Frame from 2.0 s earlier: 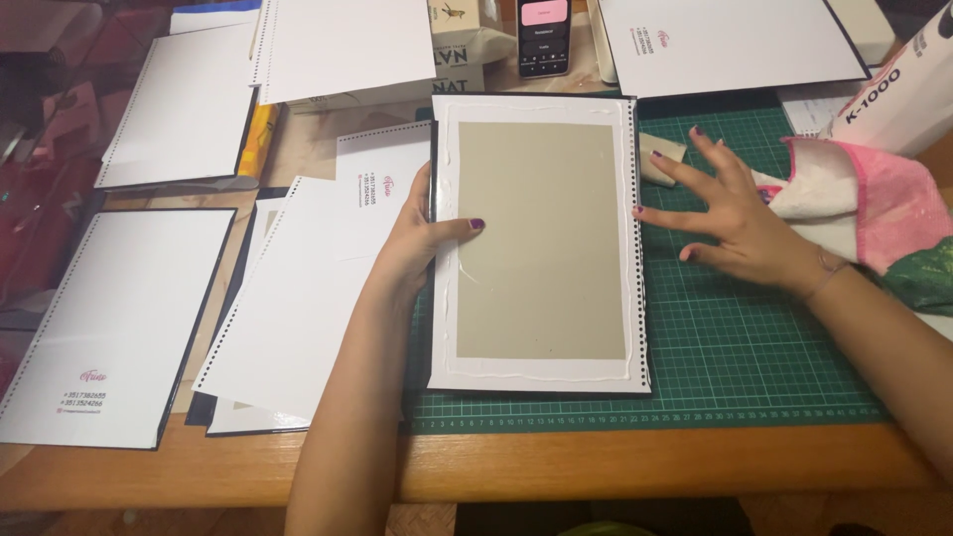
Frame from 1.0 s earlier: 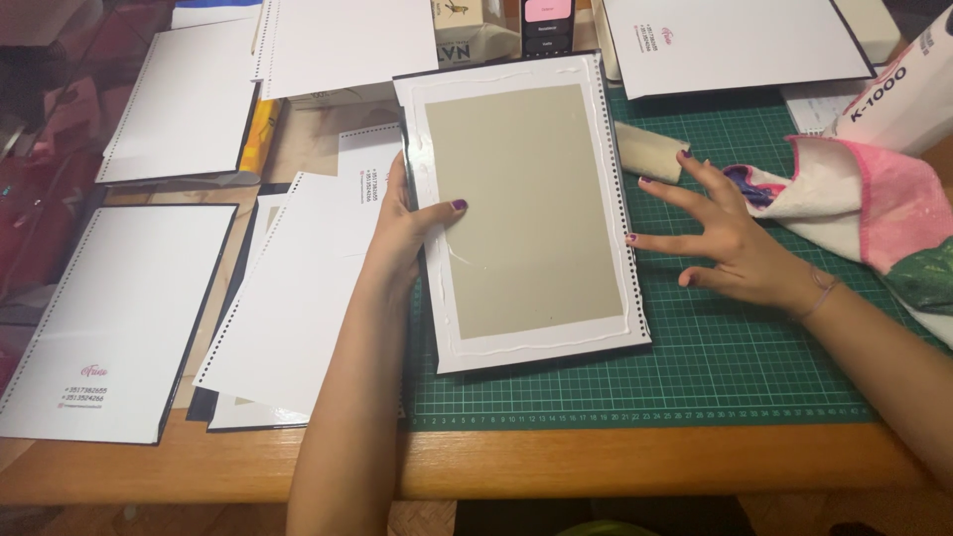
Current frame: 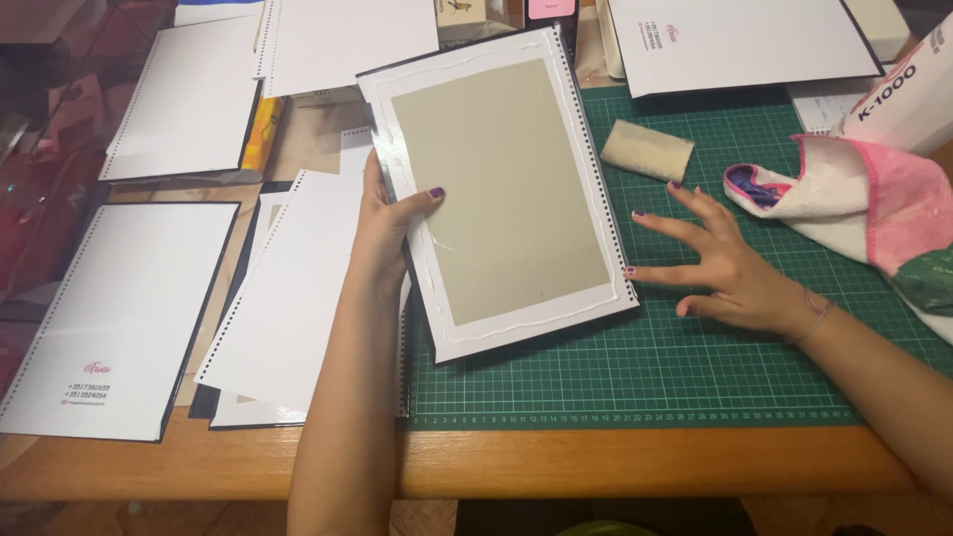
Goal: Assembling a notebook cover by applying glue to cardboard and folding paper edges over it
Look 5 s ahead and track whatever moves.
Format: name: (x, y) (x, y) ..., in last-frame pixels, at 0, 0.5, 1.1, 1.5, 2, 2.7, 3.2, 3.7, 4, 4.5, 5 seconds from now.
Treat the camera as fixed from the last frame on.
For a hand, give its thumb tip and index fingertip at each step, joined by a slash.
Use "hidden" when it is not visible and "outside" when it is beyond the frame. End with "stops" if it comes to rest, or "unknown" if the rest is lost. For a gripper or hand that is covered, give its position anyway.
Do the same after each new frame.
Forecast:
grey cardboard notebook cover with white border: (499, 192) (484, 186) (528, 226) (530, 232) (527, 228) (515, 209) (506, 200) (503, 199) (504, 198) (510, 204) (521, 214)
left hand: (440, 195)/(405, 138) (423, 191)/(388, 139) (462, 212)/(440, 148) (466, 217)/(449, 146) (463, 217)/(444, 145) (460, 204)/(412, 138) (443, 200)/(413, 135) (438, 200)/(409, 139) (438, 199)/(410, 138) (441, 202)/(409, 138) (453, 206)/(426, 144)
right hand: (679, 311)/(632, 281) (703, 308)/(641, 296) (707, 86)/(632, 88) (691, 73)/(619, 84) (671, 143)/(612, 141) (670, 310)/(617, 273) (681, 371)/(622, 326) (676, 365)/(623, 313) (677, 338)/(626, 288) (660, 274)/(609, 223) (649, 209)/(607, 158)

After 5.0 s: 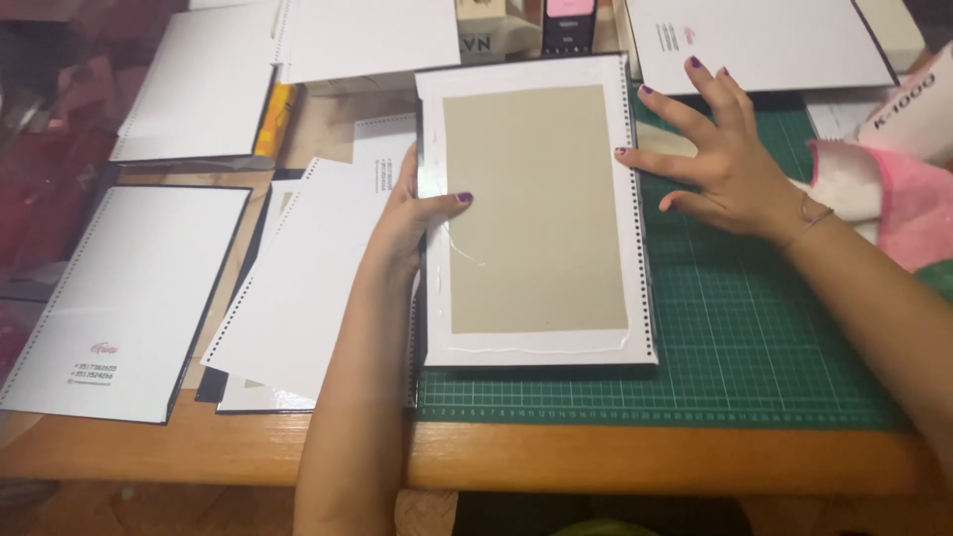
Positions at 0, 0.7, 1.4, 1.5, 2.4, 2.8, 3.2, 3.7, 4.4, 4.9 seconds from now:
grey cardboard notebook cover with white border: (535, 210) (552, 216) (584, 213) (586, 215) (593, 217) (591, 215) (592, 214) (591, 219) (596, 228) (582, 251)
left hand: (467, 200)/(441, 137) (488, 206)/(465, 142) (529, 209)/(488, 141) (532, 211)/(489, 143) (535, 218)/(491, 149) (533, 216)/(488, 145) (537, 217)/(494, 146) (536, 218)/(491, 147) (537, 222)/(502, 149) (525, 234)/(509, 153)
right hand: (664, 208)/(622, 157) (647, 131)/(625, 82) (608, 113)/(606, 65) (583, 120)/(578, 58) (528, 139)/(530, 70) (507, 156)/(497, 97) (497, 151)/(496, 88) (483, 154)/(476, 108) (506, 157)/(490, 106) (607, 158)/(606, 44)

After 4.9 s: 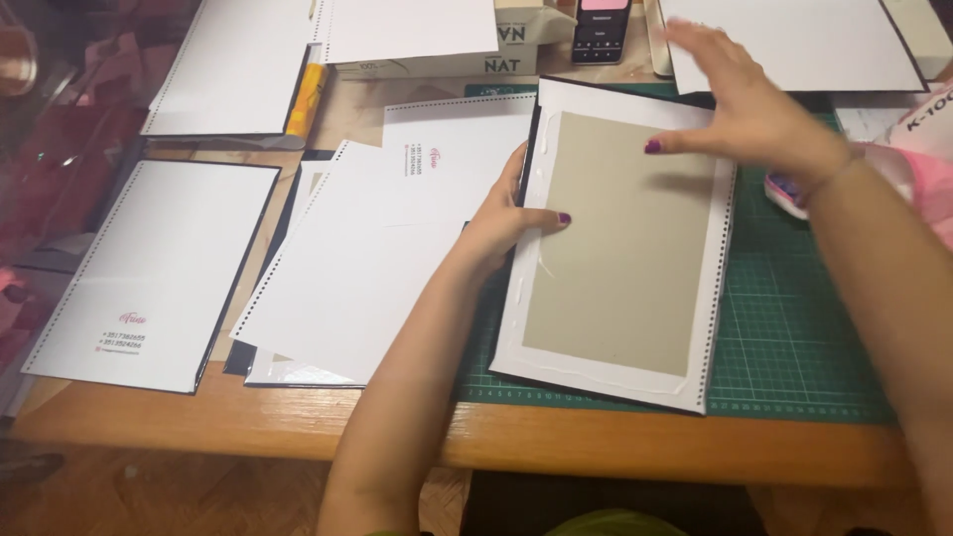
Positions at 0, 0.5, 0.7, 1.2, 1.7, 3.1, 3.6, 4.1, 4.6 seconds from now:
grey cardboard notebook cover with white border: (618, 241) (650, 207) (652, 171) (652, 167) (656, 182) (644, 186) (653, 183) (660, 191) (658, 190)
left hand: (563, 221)/(547, 142) (470, 130)/(533, 134) (443, 121)/(519, 124) (557, 198)/(518, 140) (560, 204)/(530, 143) (564, 204)/(535, 139) (567, 203)/(535, 139) (570, 200)/(539, 138) (566, 207)/(534, 143)
right hand: (652, 148)/(658, 34) (718, 143)/(765, 28) (741, 133)/(836, 39) (754, 131)/(867, 55) (744, 105)/(759, 53) (674, 146)/(673, 85) (583, 191)/(571, 120) (548, 211)/(526, 147) (544, 222)/(518, 153)

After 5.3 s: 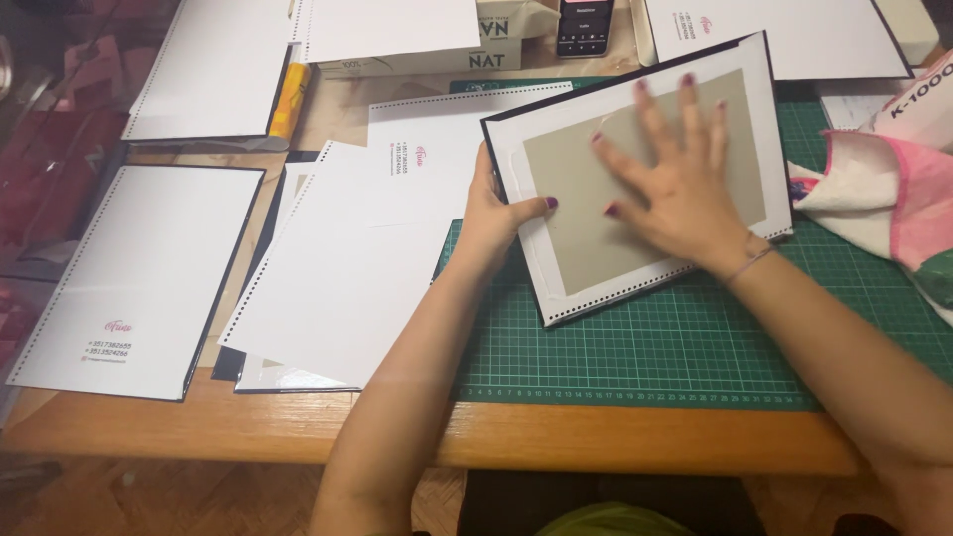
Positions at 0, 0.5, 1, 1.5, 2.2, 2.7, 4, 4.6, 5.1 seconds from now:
grey cardboard notebook cover with white border: (642, 180) (652, 187) (658, 210) (676, 183) (664, 141) (654, 205) stops
left hand: (551, 202)/(519, 137) (550, 206)/(520, 134) (554, 209)/(529, 138) (478, 150)/(515, 130) (547, 183)/(485, 141) (552, 194)/(521, 172) (555, 197)/(525, 174) (558, 194)/(528, 169) (556, 193)/(526, 166)
right hand: (607, 206)/(588, 134) (641, 179)/(622, 90) (650, 177)/(609, 33) (696, 125)/outside (710, 88)/outside (573, 233)/(536, 181) (655, 130)/(618, 109) (628, 118)/(609, 66) (579, 172)/(549, 116)

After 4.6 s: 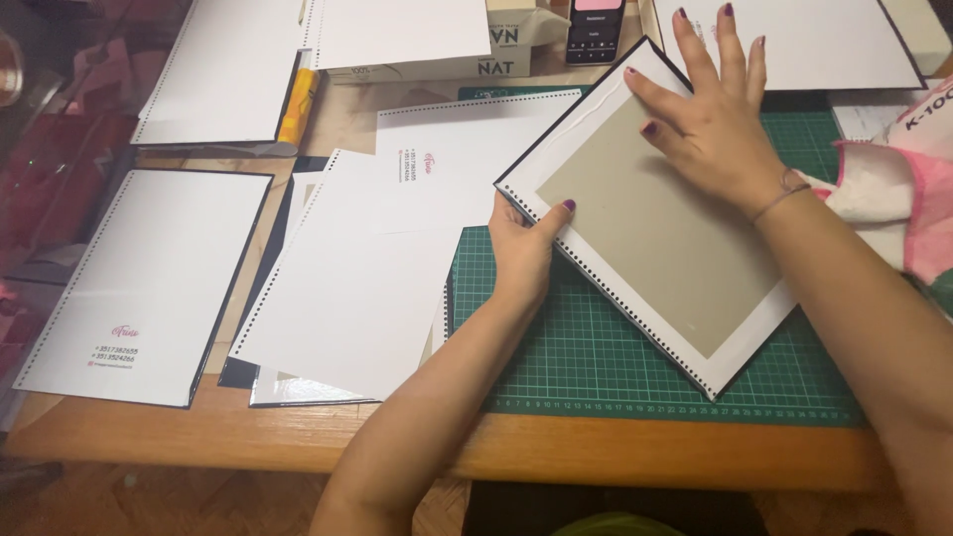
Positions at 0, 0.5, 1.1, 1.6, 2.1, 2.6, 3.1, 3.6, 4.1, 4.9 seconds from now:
grey cardboard notebook cover with white border: (670, 216) (667, 215) (672, 214) (669, 217) (670, 217) (666, 220) (668, 218) (670, 251) (606, 253) (643, 326)
pink, white and green cloth: (917, 211) (917, 211) (917, 211) (917, 211) (917, 211) (917, 211) (917, 211) (917, 211) (917, 211) outside
left hand: (569, 205)/(538, 178) (567, 203)/(536, 176) (569, 204)/(540, 176) (568, 203)/(538, 176) (567, 206)/(540, 179) (567, 205)/(541, 179) (566, 202)/(537, 174) (572, 211)/(549, 178) (618, 136)/(636, 59) (701, 257)/(740, 215)
right hand: (642, 130)/(622, 77) (592, 184)/(561, 126) (652, 119)/(628, 77) (658, 114)/(640, 80) (652, 99)/(631, 70) (609, 158)/(583, 106) (619, 186)/(580, 135) (629, 259)/(587, 204) outside/(822, 84) (910, 202)/(810, 202)

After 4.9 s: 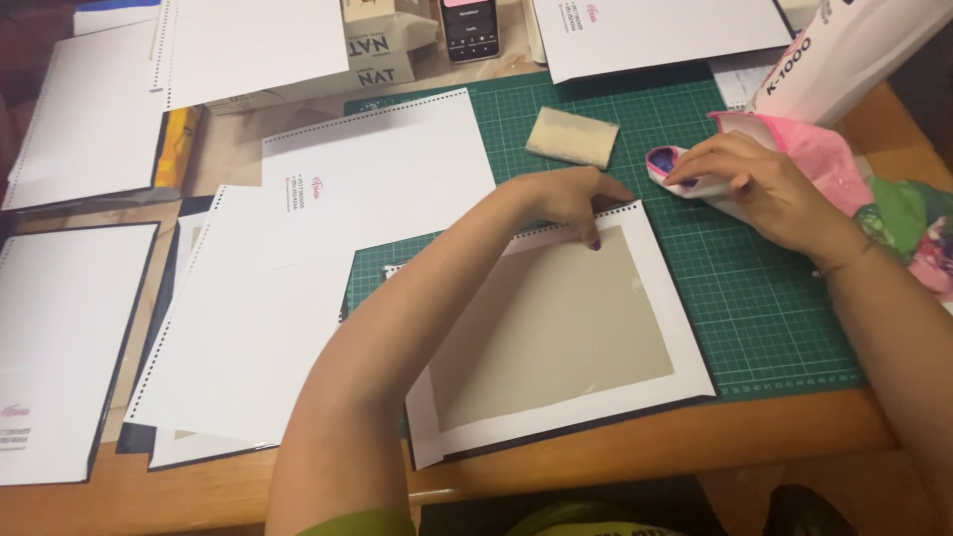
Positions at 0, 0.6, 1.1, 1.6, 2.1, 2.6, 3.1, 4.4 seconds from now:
grey cardboard notebook cover with white border: (546, 325) (564, 318) stops
pink, white and green cloth: (826, 176) (838, 176) (854, 183) (820, 178) (798, 208) (800, 184) (797, 161) (758, 147)
left hand: (592, 249)/(630, 199) (614, 225)/(629, 214) (679, 163)/(672, 165) (650, 156)/(669, 142) (730, 183)/(754, 163) (740, 153)/(747, 158) (753, 150)/(764, 154) (328, 180)/(341, 195)
right hand: (740, 183)/(672, 186) (742, 185)/(673, 180) (781, 171)/(718, 157) (798, 170)/(810, 113) (781, 195)/(806, 139) (743, 195)/(762, 162) (789, 152)/(785, 155) (593, 166)/(571, 122)

